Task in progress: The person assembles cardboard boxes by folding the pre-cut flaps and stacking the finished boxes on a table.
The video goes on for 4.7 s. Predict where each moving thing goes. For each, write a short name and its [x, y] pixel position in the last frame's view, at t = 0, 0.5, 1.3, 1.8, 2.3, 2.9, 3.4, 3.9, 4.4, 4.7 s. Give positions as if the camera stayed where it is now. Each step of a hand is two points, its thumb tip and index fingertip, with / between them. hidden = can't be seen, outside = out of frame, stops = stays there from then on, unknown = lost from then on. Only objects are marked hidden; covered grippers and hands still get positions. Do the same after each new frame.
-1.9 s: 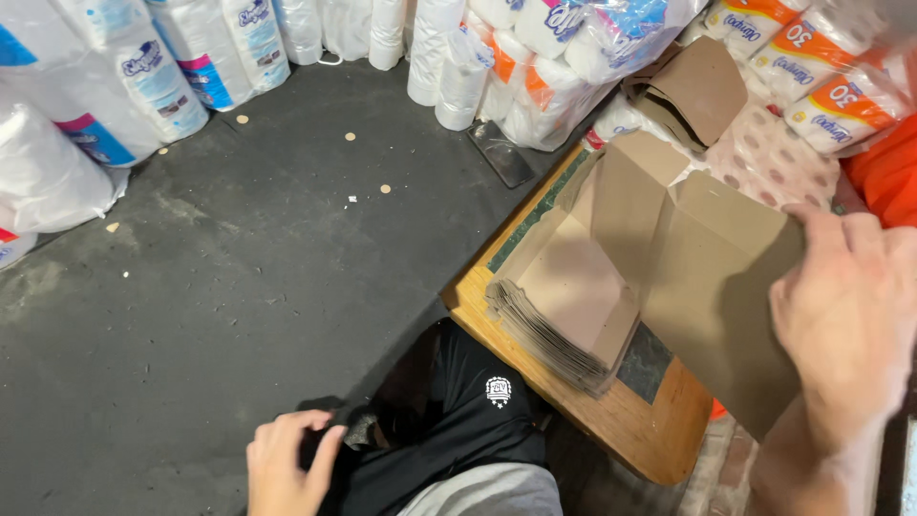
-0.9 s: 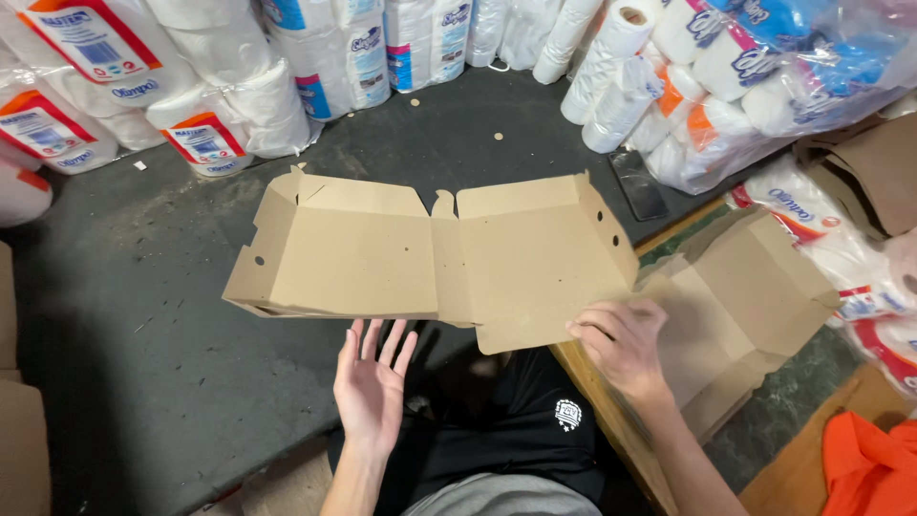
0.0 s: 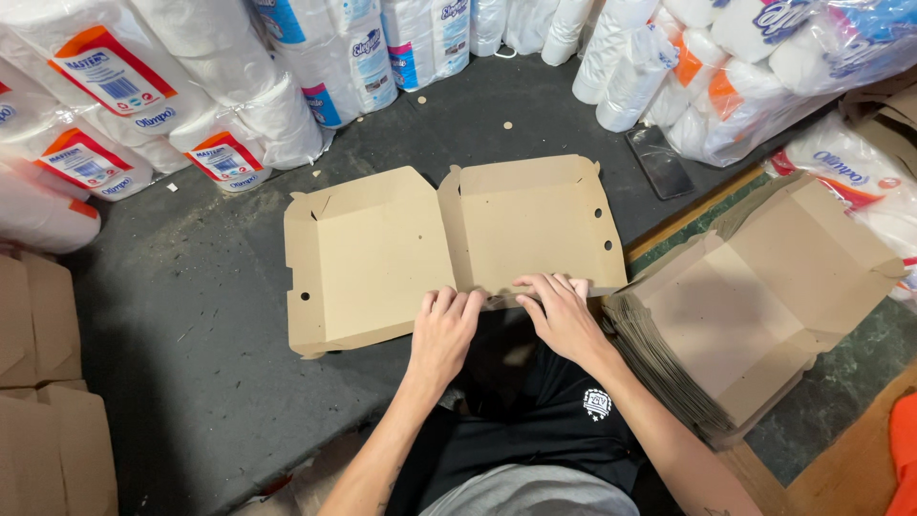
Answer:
brown cardboard box: [451, 251] [459, 243] [473, 229] [472, 225] [424, 267] [390, 256] [408, 240] [402, 239] [450, 239] [440, 235]
left hand: [468, 306]/[477, 302] [474, 307]/[478, 295] [345, 362]/[350, 352] [380, 332]/[383, 323] [318, 344]/[320, 338] [417, 355]/[415, 348] [464, 318]/[450, 311] [456, 333]/[450, 303] [403, 326]/[405, 322] [402, 320]/[404, 324]
right hand: [519, 299]/[515, 286] [507, 300]/[504, 293] [420, 320]/[423, 311] [423, 314]/[428, 317] [403, 393]/[397, 398] [524, 297]/[519, 279] [546, 327]/[539, 322] [532, 314]/[527, 302] [501, 325]/[499, 311] [460, 306]/[462, 303]

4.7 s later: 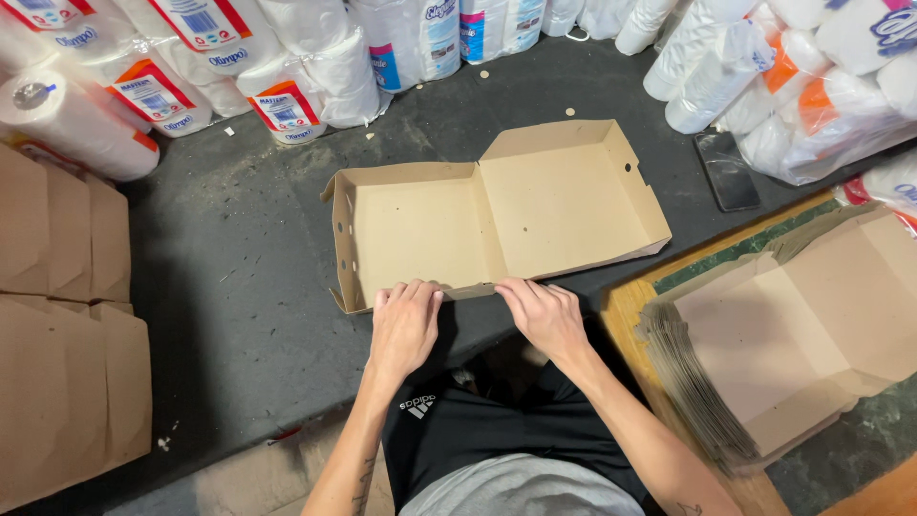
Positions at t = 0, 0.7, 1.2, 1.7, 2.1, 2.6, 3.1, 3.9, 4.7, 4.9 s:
brown cardboard box: [491, 215] [480, 211] [462, 188] [436, 175] [441, 173] [446, 175] [444, 175] [440, 177] [444, 247] [448, 249]
left hand: [441, 295]/[441, 299] [439, 295]/[442, 297] [376, 335]/[387, 328] [497, 325]/[508, 305] [496, 317]/[490, 289] [378, 324]/[385, 317] [397, 317]/[405, 311] [392, 322]/[392, 320] [341, 310]/[361, 287] [392, 301]/[374, 283]
right hand: [501, 289]/[504, 287] [480, 291]/[478, 291] [496, 256]/[498, 250] [514, 315]/[497, 285] [523, 311]/[517, 289] [511, 312]/[503, 290] [510, 312]/[500, 292] [507, 188]/[525, 154] [547, 231]/[535, 230] [520, 256]/[531, 240]

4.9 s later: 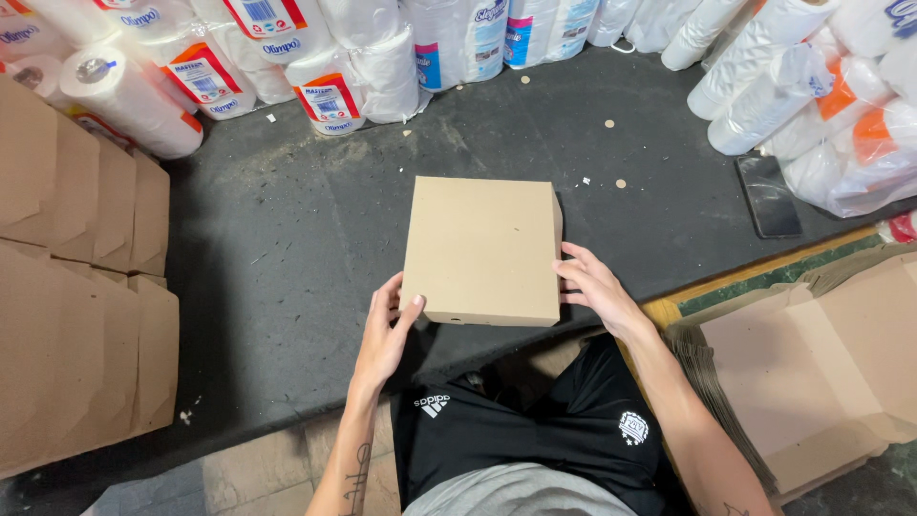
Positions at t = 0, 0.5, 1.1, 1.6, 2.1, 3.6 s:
brown cardboard box: [481, 249] [455, 240] [198, 200] [210, 188] [253, 197] [253, 197]
brown cardboard box: [824, 358] [824, 358] [824, 358] [824, 358] [824, 358] [886, 343]
left hand: [421, 296]/[403, 277] [386, 311]/[361, 292] [186, 247]/[180, 290] [231, 239]/[176, 260] [464, 343]/[436, 312] [465, 342]/[446, 317]
right hand: [553, 263]/[563, 247] [517, 295]/[532, 246] [502, 290]/[503, 275] [503, 294]/[502, 290] [718, 312]/[719, 320] [764, 347]/[796, 326]

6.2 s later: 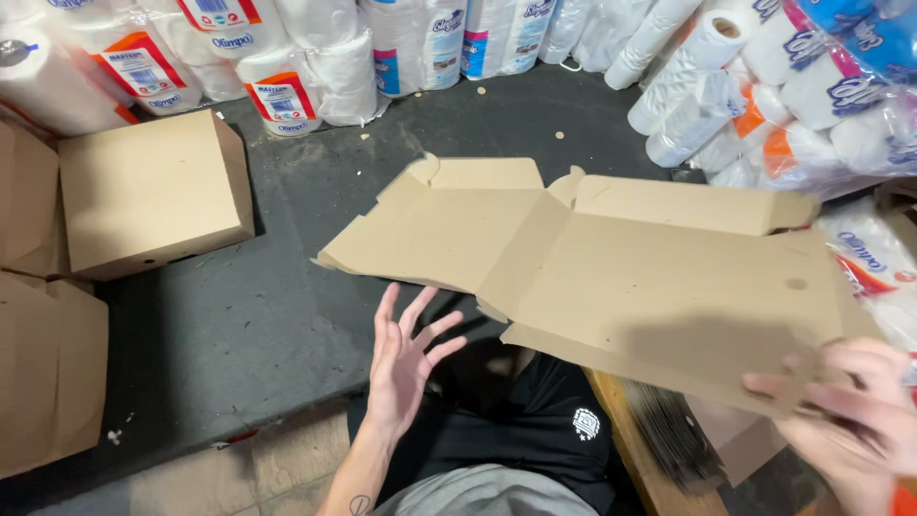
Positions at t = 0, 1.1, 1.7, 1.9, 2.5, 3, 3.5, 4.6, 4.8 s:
brown cardboard box: [552, 258] [500, 220] [515, 223] [516, 223] [509, 215] [500, 205] [505, 201] [463, 238] [452, 219]
left hand: [399, 329]/[398, 288] [487, 292]/[493, 292] [511, 282]/[530, 277] [510, 282]/[527, 275] [378, 311]/[380, 296] [360, 297]/[363, 291] [387, 282]/[381, 281] [339, 293]/[359, 282] [353, 300]/[378, 285]
right hand: [741, 366]/[744, 367] [548, 291]/[552, 294] [550, 293]/[552, 278] [550, 293]/[549, 289] [531, 289]/[514, 281] [426, 283]/[426, 285] [428, 279]/[426, 285] [465, 352]/[467, 357] [552, 288]/[530, 279]

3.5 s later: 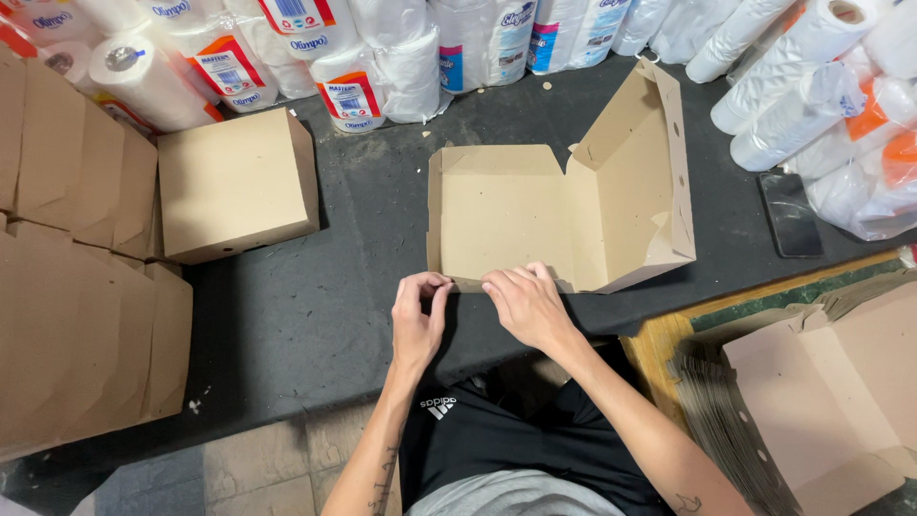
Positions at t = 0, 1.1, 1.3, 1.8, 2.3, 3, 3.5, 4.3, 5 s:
brown cardboard box: [573, 208] [525, 244] [514, 223] [510, 198] [488, 206] [495, 211] [510, 219] [500, 220] [486, 194]
left hand: [446, 284]/[440, 283] [399, 293]/[419, 283] [411, 299]/[436, 287] [521, 302]/[502, 285] [555, 298]/[534, 296] [484, 310]/[490, 284] [469, 285]/[464, 289] [405, 309]/[399, 290] [498, 357]/[514, 346]
right hand: [487, 284]/[484, 289] [519, 360]/[522, 366] [616, 301]/[593, 290] [559, 362]/[568, 353] [626, 324]/[627, 324] [639, 317]/[641, 315] [523, 299]/[528, 289] [494, 350]/[496, 342] [546, 251]/[557, 216]

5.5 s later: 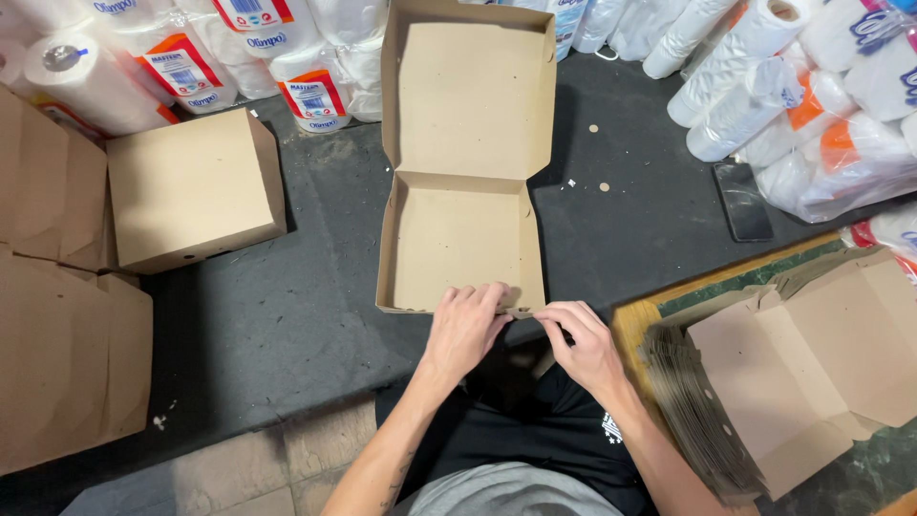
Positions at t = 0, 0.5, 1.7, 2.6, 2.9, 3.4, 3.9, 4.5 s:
brown cardboard box: [463, 175] [463, 177] [462, 177] [476, 254] [468, 255] [472, 251] [473, 218] [471, 257]
left hand: [507, 321]/[503, 299] [370, 319]/[375, 313] [388, 314]/[401, 300] [388, 317]/[386, 301] [359, 306]/[370, 270] [396, 287]/[393, 251] [396, 289]/[403, 243] [410, 289]/[389, 272]
right hand: [540, 318]/[533, 314] [518, 313]/[512, 313] [526, 301]/[527, 276] [557, 253]/[551, 235] [577, 219]/[563, 202] [573, 222]/[569, 187] [557, 190]/[552, 194] [534, 278]/[544, 253]

